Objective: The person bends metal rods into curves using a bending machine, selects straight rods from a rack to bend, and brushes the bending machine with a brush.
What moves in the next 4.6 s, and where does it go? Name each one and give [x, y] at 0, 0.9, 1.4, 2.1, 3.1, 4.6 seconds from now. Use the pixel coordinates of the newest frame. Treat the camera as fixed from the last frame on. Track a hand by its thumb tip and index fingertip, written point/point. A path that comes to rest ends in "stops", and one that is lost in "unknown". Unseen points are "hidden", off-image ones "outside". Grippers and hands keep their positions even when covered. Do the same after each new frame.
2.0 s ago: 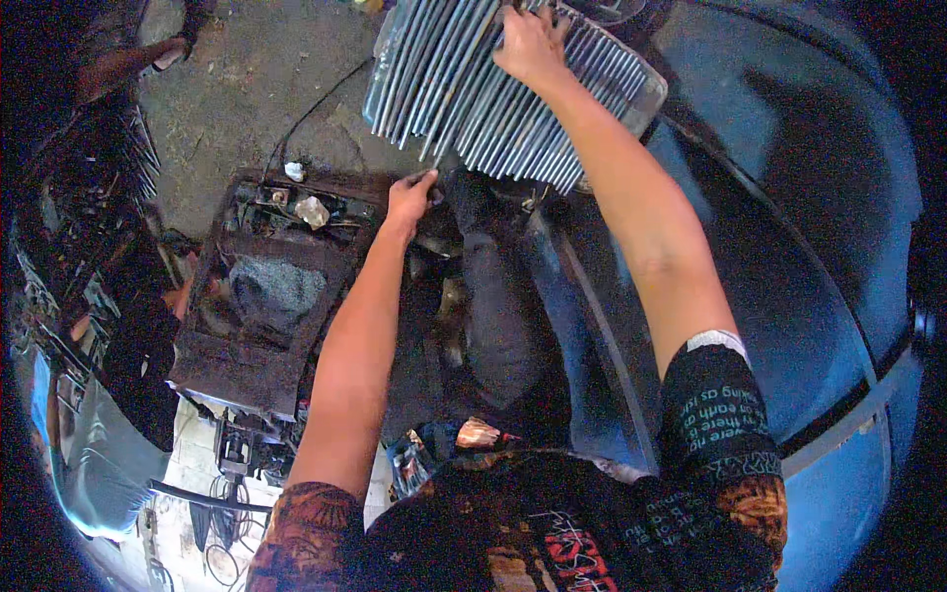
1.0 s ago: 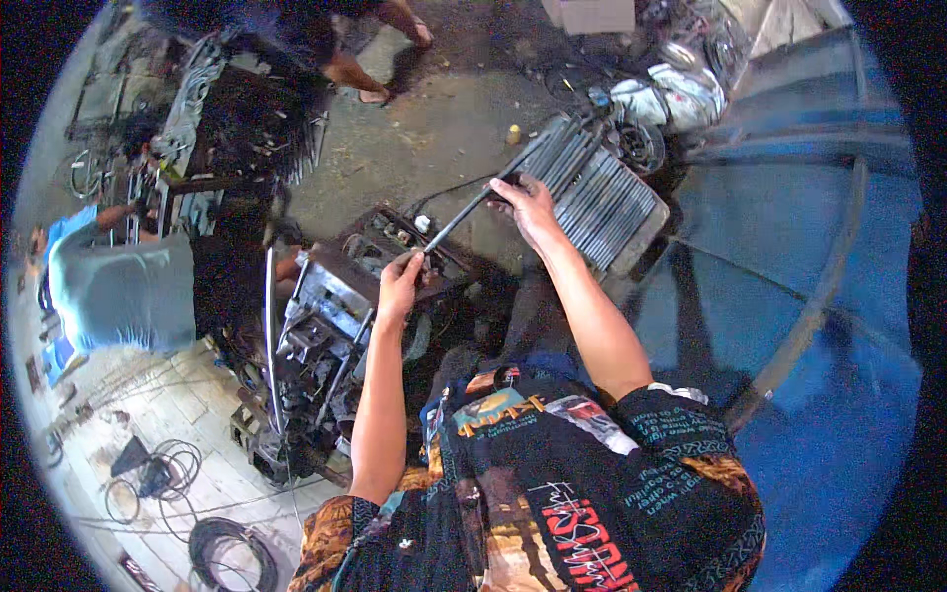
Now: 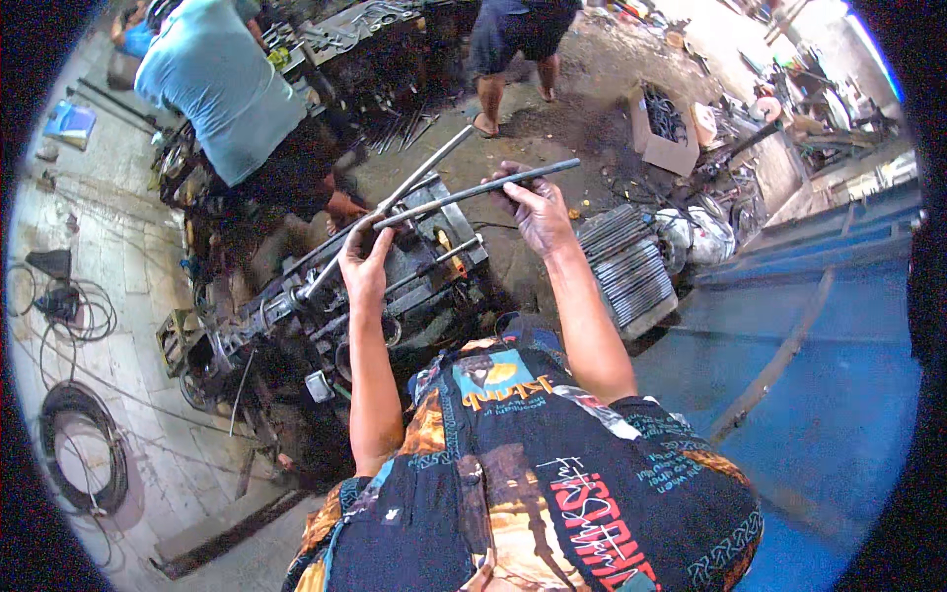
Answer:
straight steel rod: [473, 192] [470, 153] [448, 157] [425, 218] [473, 201] [431, 221]
long silver pipe handle: [385, 207] [385, 207] [385, 207] [385, 207] [408, 205] [435, 188]
left hand: [389, 228]/[382, 214] [382, 203]/[378, 191] [362, 222]/[358, 208] [368, 243]/[370, 241] [363, 257]/[355, 261] [374, 266]/[363, 252]
right hand: [510, 185]/[503, 167] [494, 152]/[485, 143] [473, 157]/[460, 143] [468, 219]/[465, 213] [501, 217]/[504, 217] [469, 213]/[458, 204]

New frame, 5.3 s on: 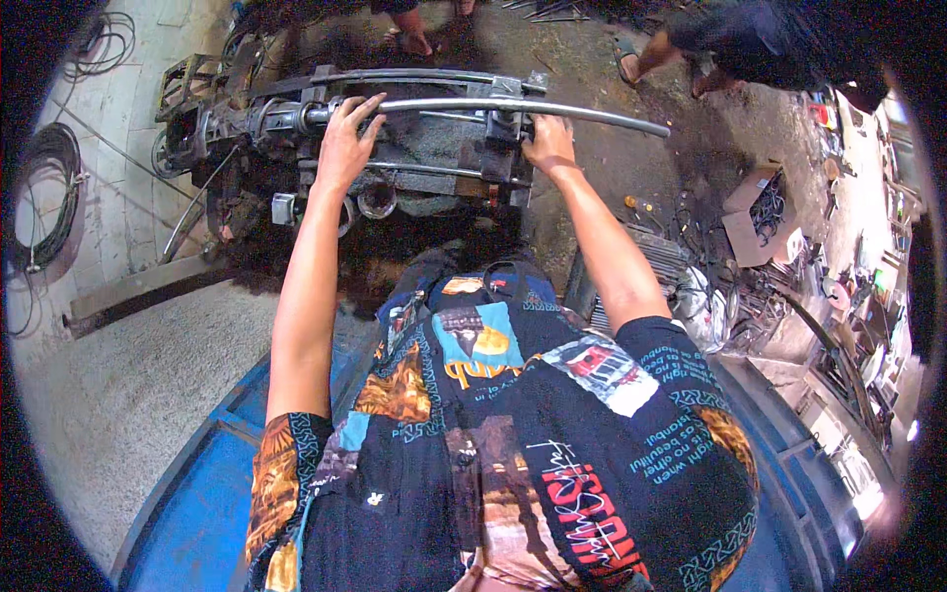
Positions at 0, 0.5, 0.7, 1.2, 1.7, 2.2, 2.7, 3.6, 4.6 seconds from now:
straight steel rod: [476, 120] [525, 121] stops
long silver pipe handle: [491, 104] [488, 105] [490, 103] [528, 117] [539, 79] [543, 114] [529, 100] [555, 97] [531, 104]
left hand: [381, 118]/[382, 95] [374, 117]/[375, 94] [377, 116]/[376, 93] [343, 143]/[320, 119] [331, 165]/[314, 146] [400, 135]/[394, 115] [449, 155]/[435, 160] [460, 67]/[441, 78] [419, 87]/[413, 80]
right hand: [531, 138]/[532, 117] [578, 159]/[584, 151] [581, 111]/[592, 94] [494, 166]/[508, 153] [579, 111]/[605, 111] [584, 101]/[589, 98] [634, 41]/[615, 40] [708, 141]/[692, 135] [638, 160]/[620, 160]

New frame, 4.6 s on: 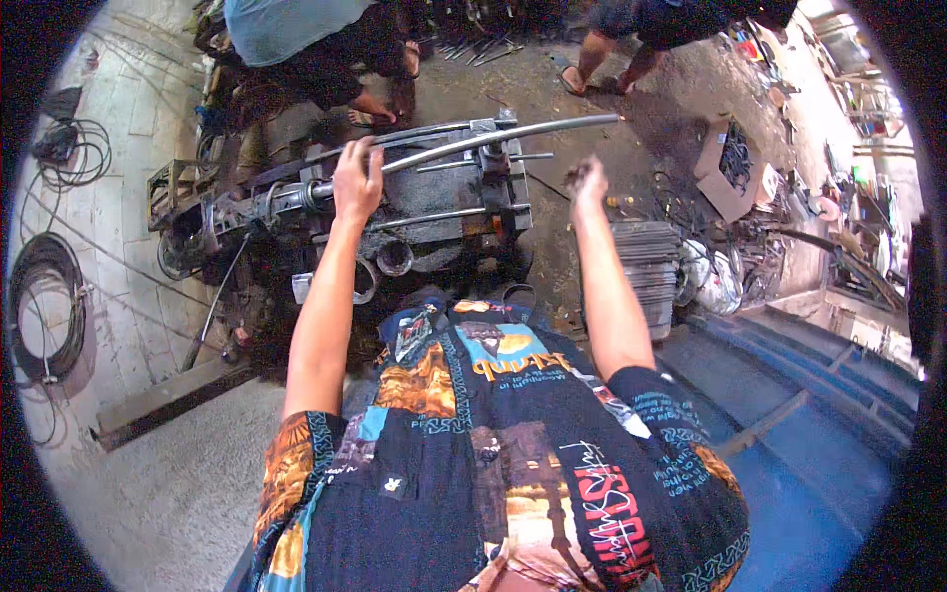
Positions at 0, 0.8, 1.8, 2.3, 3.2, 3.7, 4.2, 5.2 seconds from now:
small brush with orange handle: [497, 226] [488, 223] [424, 210] [414, 205] [421, 182] [423, 189] [433, 196] [500, 230]
left hand: [377, 156]/[370, 150] [337, 266]/[327, 250] [350, 250]/[340, 235] [349, 248]/[340, 233] [344, 255]/[334, 239] [347, 254]/[338, 238] [350, 256]/[341, 240] [346, 265]/[336, 250]
right hand: [591, 157]/[575, 163] [504, 228]/[515, 234] [454, 223]/[462, 198] [443, 212]/[448, 202] [445, 195]/[449, 189] [448, 202]/[452, 188] [453, 211]/[458, 197] [509, 238]/[504, 240]

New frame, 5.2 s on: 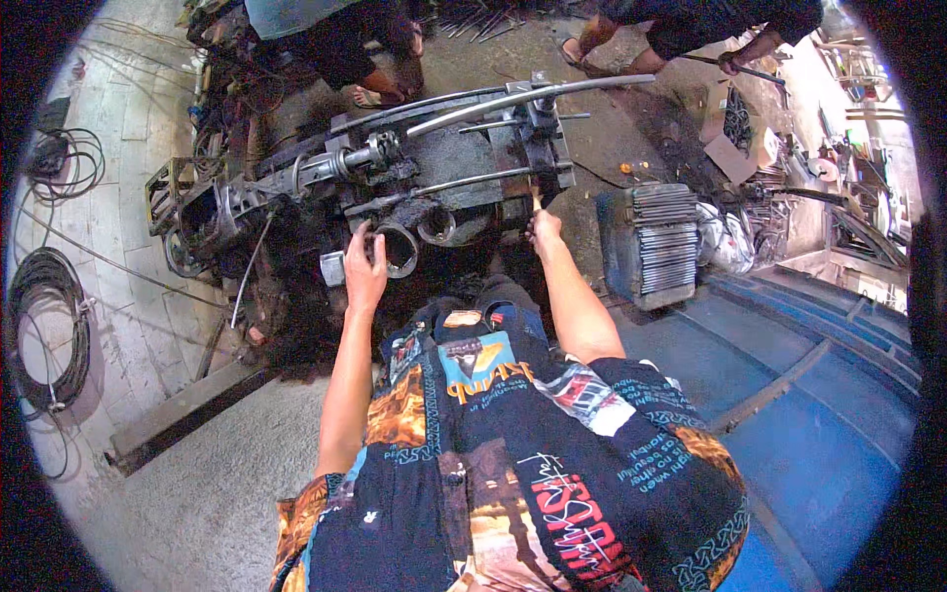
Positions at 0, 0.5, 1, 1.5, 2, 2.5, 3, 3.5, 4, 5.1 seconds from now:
thin metal poking rod: [250, 266] [250, 266] [250, 266] [250, 266] [261, 269] [244, 281] [214, 293] [217, 291] [213, 270] [198, 278]
dark gray rag: hidden hidden hidden hidden hidden hidden hidden [233, 272] [203, 229] [210, 221]
metal handwheel: [180, 255] [180, 255] [180, 255] [180, 255] [180, 255] [180, 255] [180, 255] [180, 255] [194, 240] [199, 238]
left hand: [379, 236]/[368, 222] [387, 246]/[371, 233] [394, 232]/[377, 218] [336, 263]/[324, 250] [276, 282]/[266, 271] [256, 295]/[247, 287] [276, 260]/[267, 248] [234, 284]/[225, 274] [206, 232]/[189, 236] [211, 227]/[202, 230]
right hand: [536, 208]/[531, 210] [537, 194]/[533, 195] [521, 228]/[516, 227] [396, 209]/[392, 205] [291, 229]/[295, 233] [283, 243]/[281, 239] [263, 268]/[272, 256] [263, 272]/[273, 259] [257, 237]/[267, 222] [247, 251]/[241, 248]

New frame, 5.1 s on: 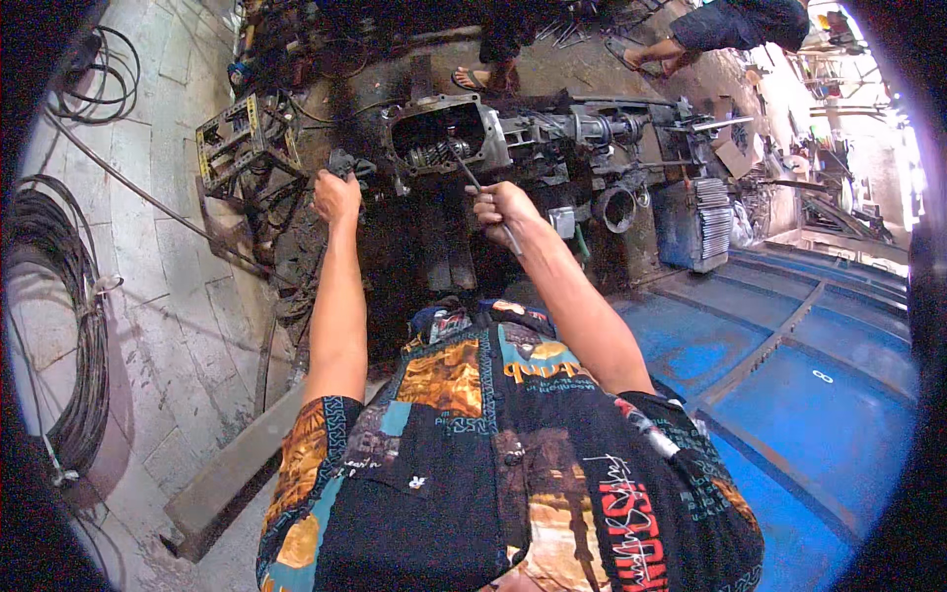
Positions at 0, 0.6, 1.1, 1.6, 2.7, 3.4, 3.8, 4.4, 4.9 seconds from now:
thin metal poking rod: [485, 200] [491, 191] [529, 227] [599, 214] [593, 199] [555, 211] stops
dark gray rag: [348, 166] [350, 163] [334, 179] [433, 258] hidden hidden hidden hidden hidden
green switch lever: [583, 244] [583, 244] [583, 244] [583, 244] [583, 244] [558, 245] [559, 240] [590, 234] [590, 234]
left hand: [351, 173]/[330, 177] [348, 166]/[324, 171] [346, 188]/[312, 192] [436, 257]/[406, 258] [423, 215]/[399, 224] [543, 247]/[534, 252] [539, 243]/[541, 251] [581, 177]/[561, 181] [571, 128]/[557, 127]
right hand: [483, 191]/[469, 188] [485, 179]/[483, 172] [517, 210]/[509, 197] [585, 209]/[577, 196] [568, 166]/[553, 178] [702, 142]/[695, 135] [703, 120]/[703, 106] [701, 125]/[696, 121] [677, 110]/[663, 108]

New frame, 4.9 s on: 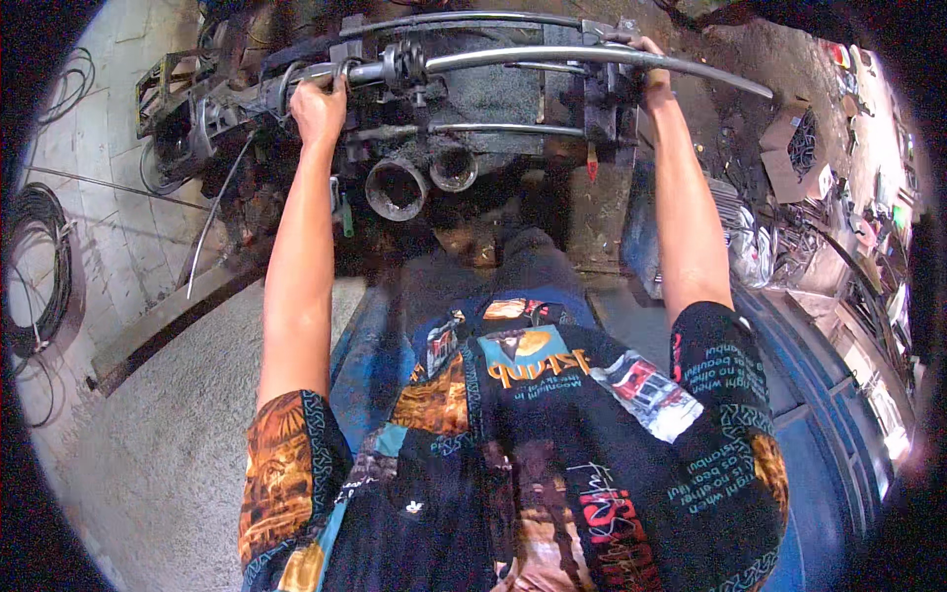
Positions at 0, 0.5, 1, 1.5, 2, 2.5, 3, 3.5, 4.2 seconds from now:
straight steel rod: [574, 70] [537, 67] [508, 64] [527, 66] [526, 70] [524, 75] stops
long silver pipe handle: [599, 55] [544, 47] [510, 42] [544, 46] [551, 50] [535, 47] [551, 62] stops
small brush with orange handle: [592, 163] [592, 163] [592, 163] [592, 163] [592, 163] [592, 163] [592, 163] [592, 163] [602, 141]
sliding metal vise carriage: [610, 86] [565, 83] [529, 81] [551, 87] [556, 88] [545, 82] [550, 97] [559, 119] [559, 119]
left hand: [341, 77]/[327, 77] [325, 35]/[317, 40] [315, 38]/[309, 36] [325, 34]/[322, 28] [324, 38]/[317, 32] [320, 38]/[314, 34] [348, 75]/[336, 72] [349, 103]/[336, 97] [373, 218]/[362, 206]
right hand: [629, 42]/[606, 36] [594, 31]/[586, 39] [546, 25]/[529, 31] [547, 35]/[552, 42] [549, 39]/[547, 37] [552, 27]/[545, 34] [533, 66]/[548, 47] [545, 120]/[571, 107] [585, 155]/[598, 157]

